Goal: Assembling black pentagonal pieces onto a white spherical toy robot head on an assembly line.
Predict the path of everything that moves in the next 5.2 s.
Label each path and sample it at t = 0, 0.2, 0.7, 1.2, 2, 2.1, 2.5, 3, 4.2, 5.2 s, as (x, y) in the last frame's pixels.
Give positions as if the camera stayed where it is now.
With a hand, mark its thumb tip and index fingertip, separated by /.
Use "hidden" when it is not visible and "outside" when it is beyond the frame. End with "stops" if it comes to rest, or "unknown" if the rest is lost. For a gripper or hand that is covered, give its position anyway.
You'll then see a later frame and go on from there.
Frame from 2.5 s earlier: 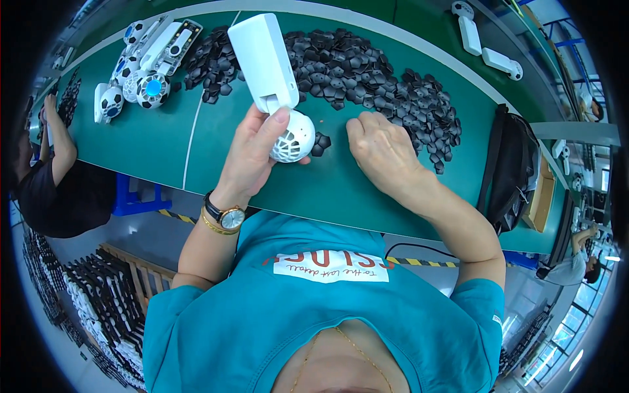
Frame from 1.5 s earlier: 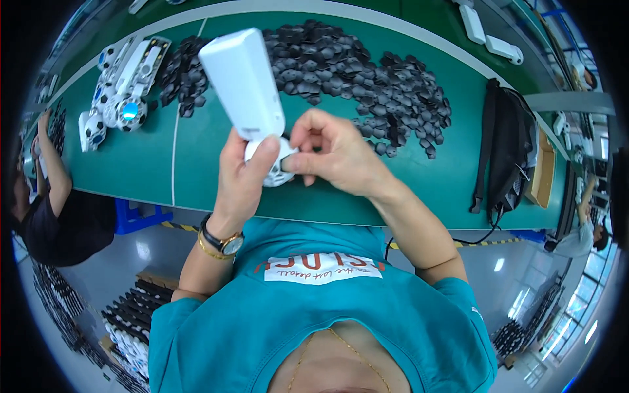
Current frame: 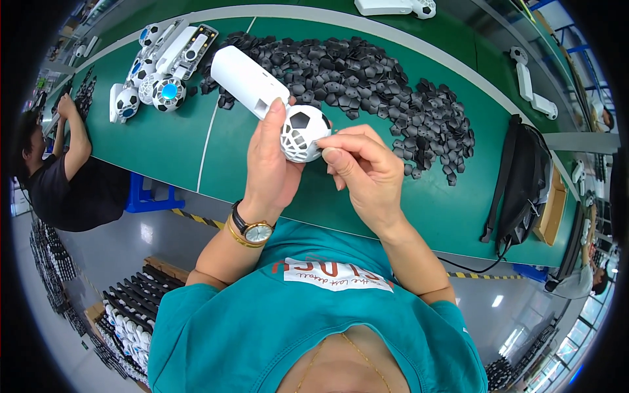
white soccer-ball toy with handle: (269, 102) (268, 104) (268, 104) (273, 109) (261, 94) (259, 91) (266, 82) (283, 88) (290, 103) (350, 104)
black pentagonal piece: (300, 121) (298, 120) (300, 124) (290, 135) (278, 111) (276, 103) (273, 76) hidden hidden hidden
black pentagonal piece: (319, 146) (319, 146) (315, 151) (305, 164) (296, 139) (296, 129) (299, 97) (308, 84) (295, 114) hidden
black pentagonal piece: hidden hidden hidden hidden hidden (393, 129) (355, 141) (327, 124) hidden hidden
left hand: (267, 102)/(295, 98) (265, 104)/(293, 100) (268, 108)/(293, 102) (267, 113)/(295, 107) (255, 96)/(285, 91) (252, 89)/(286, 85) (248, 74)/(293, 70) (263, 69)/(315, 64) (256, 95)/(297, 80) (348, 130)/(354, 58)
right hand: (324, 152)/(320, 137) (322, 153)/(322, 139) (312, 152)/(328, 136) (361, 155)/(367, 142) (402, 139)/(403, 131) (392, 133)/(392, 126) (360, 143)/(350, 130) (335, 129)/(330, 115) (309, 151)/(320, 90) (372, 132)/(348, 52)

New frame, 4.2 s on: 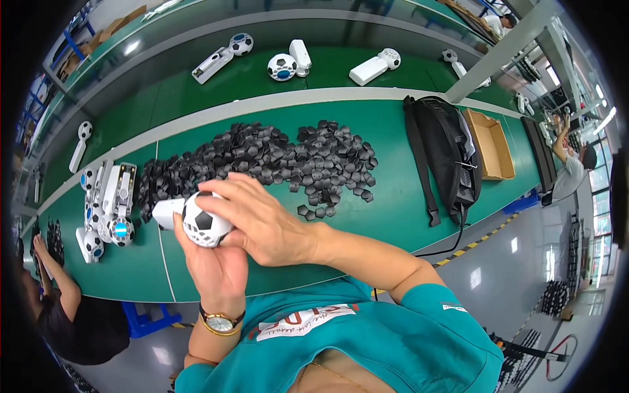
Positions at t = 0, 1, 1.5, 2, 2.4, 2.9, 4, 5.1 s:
white soccer-ball toy with handle: (194, 216) (219, 189) (200, 206) (207, 217) (213, 232) (219, 238) (205, 218) (218, 231)
white soccer-ball toy with handle: (290, 63) (290, 63) (328, 57) (376, 108) (385, 135) stops
black pentagonal piece: hidden hidden hidden hidden (330, 210) (331, 210) hidden (223, 206)
left hand: (173, 218)/(192, 196) (239, 216)/(214, 163) (205, 206)/(211, 202) (188, 200)/(216, 214) (178, 210)/(223, 221) (184, 217)/(228, 219) (195, 210)/(204, 193) (209, 212)/(213, 191)
right hand: (222, 244)/(202, 201) (236, 218)/(203, 168) (321, 76)/(324, 52) (379, 129)/(377, 99) (379, 163)/(374, 145) (337, 211)/(334, 203) (216, 246)/(210, 237) (226, 205)/(231, 192)

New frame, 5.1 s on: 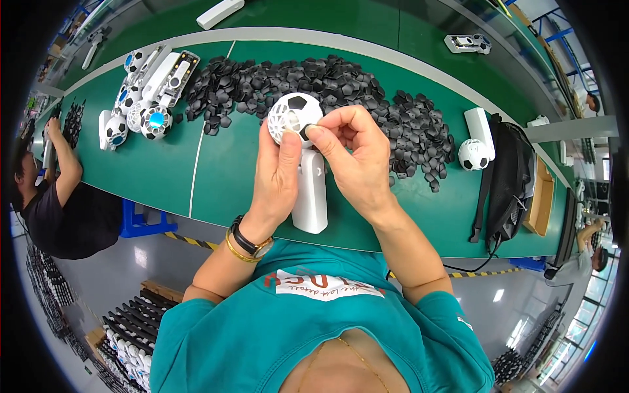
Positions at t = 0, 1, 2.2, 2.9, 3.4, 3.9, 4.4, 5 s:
white soccer-ball toy with handle: (303, 157) outside (414, 40) stops
white soccer-ball toy with handle: (478, 141) (475, 138) (283, 172) (253, 135) (255, 132) (250, 141) (244, 150) (218, 143)
black pentagonal piece: hidden hidden hidden hidden (352, 122) (299, 171) (290, 189) (254, 167)
left hand: (289, 131)/(295, 111) outside (257, 134)/(304, 129) (262, 138)/(274, 117) (270, 138)/(275, 116) unknown
right hand: (311, 132)/(322, 120) (454, 155)/(480, 148) (300, 230)/(295, 190) (363, 130)/(370, 125) (361, 134)/(363, 128) (301, 166)/(309, 162) (289, 183)/(301, 178) (302, 131)/(306, 119)

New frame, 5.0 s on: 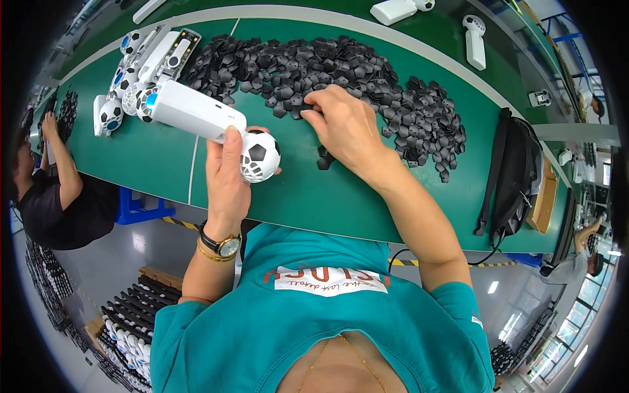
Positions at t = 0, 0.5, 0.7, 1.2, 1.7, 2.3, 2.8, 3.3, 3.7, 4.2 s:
white soccer-ball toy with handle: (218, 128) (218, 122) (219, 119) (236, 115) (234, 127) (219, 123) (224, 118) (239, 113) (247, 115) (242, 118)
black pentagonal piece: (257, 152) (256, 145) (256, 138) (277, 129) (278, 155) (247, 137) (253, 134) (253, 102) (255, 99) hidden
black pentagonal piece: (307, 106) (302, 123) (300, 131) (294, 153) (291, 179) (264, 161) (270, 158) (278, 123) (281, 113) (275, 115)
black pentagonal piece: hidden hidden hidden hidden hidden (340, 112) (324, 126) (300, 147) (290, 144) hidden
left hand: (227, 129)/(235, 107) (228, 123)/(241, 112) (228, 119)/(244, 108) (244, 112)/(267, 105) (247, 131)/(257, 118) (223, 122)/(241, 110) (228, 116)/(249, 108) (226, 100)/(267, 90) (232, 102)/(283, 90) (227, 103)/(267, 90)
right hand: (308, 114)/(312, 102) (308, 108)/(312, 107) (304, 117)/(306, 113) (295, 160)/(302, 149) (293, 176)/(306, 156) (341, 119)/(346, 105) (342, 115)/(345, 109) (305, 146)/(308, 140) (288, 148)/(305, 139) (277, 143)/(294, 103)

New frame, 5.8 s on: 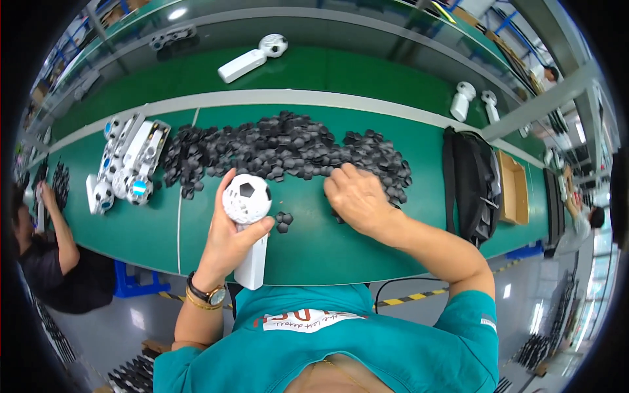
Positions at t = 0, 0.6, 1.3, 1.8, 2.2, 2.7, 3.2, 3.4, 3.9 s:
white soccer-ball toy with handle: (249, 224) (250, 223) (252, 203) (261, 203) (260, 203) (258, 210) (253, 179) (255, 129) (281, 69)
black pentagonal piece: hidden hidden (274, 170) (259, 171) (257, 174) (257, 182) hidden hidden hidden
left hand: (268, 223)/(232, 172) (267, 217)/(233, 170) (259, 192)/(222, 152) (265, 188)/(230, 155) (264, 187)/(231, 156) (263, 196)/(238, 158) (263, 166)/(240, 115) (268, 116)/(250, 68) (263, 38)/(259, 20)
right hand: (337, 195)/(333, 185) (319, 192)/(322, 187) (275, 176)/(277, 170) (264, 170)/(267, 170) (262, 172)/(266, 172) (262, 178)/(269, 165) (257, 154)/(242, 112) (263, 95)/(255, 64) (288, 43)/(294, 45)

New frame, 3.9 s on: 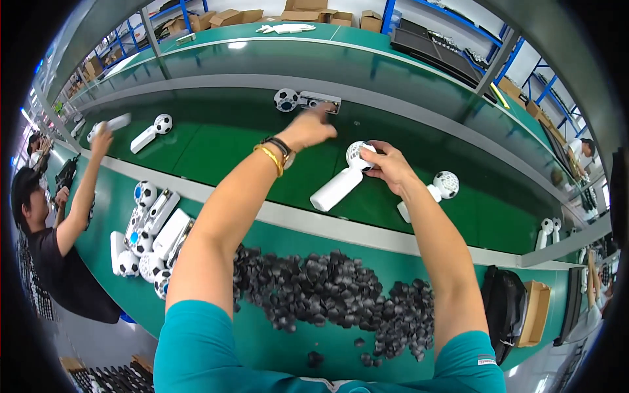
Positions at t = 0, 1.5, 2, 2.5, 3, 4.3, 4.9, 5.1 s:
white soccer-ball toy with handle: (346, 175) hidden (442, 335) stops
white soccer-ball toy with handle: (306, 101) (307, 359) (259, 348) (261, 347) (259, 361) (254, 347) (253, 353) (249, 354)
black pentagonal piece: hidden hidden (322, 353) (310, 371) (292, 374) (277, 362) (274, 357) (270, 357)
black pentagonal piece: hidden hidden hidden hidden hidden (363, 337) (316, 376) (309, 378)
left hand: (332, 132)/(329, 104) (321, 361)/(317, 324) (268, 349)/(275, 324) (258, 346)/(270, 319) (275, 367)/(271, 339) (250, 352)/(262, 326) (245, 349)/(266, 326) (241, 350)/(263, 328)
right hand: (361, 148)/(365, 145) (301, 347)/(299, 320) (329, 352)/(328, 347) (312, 371)/(316, 369) (294, 374)/(302, 370) (369, 333)/(372, 329) (318, 375)/(311, 370) (313, 379)/(305, 373)

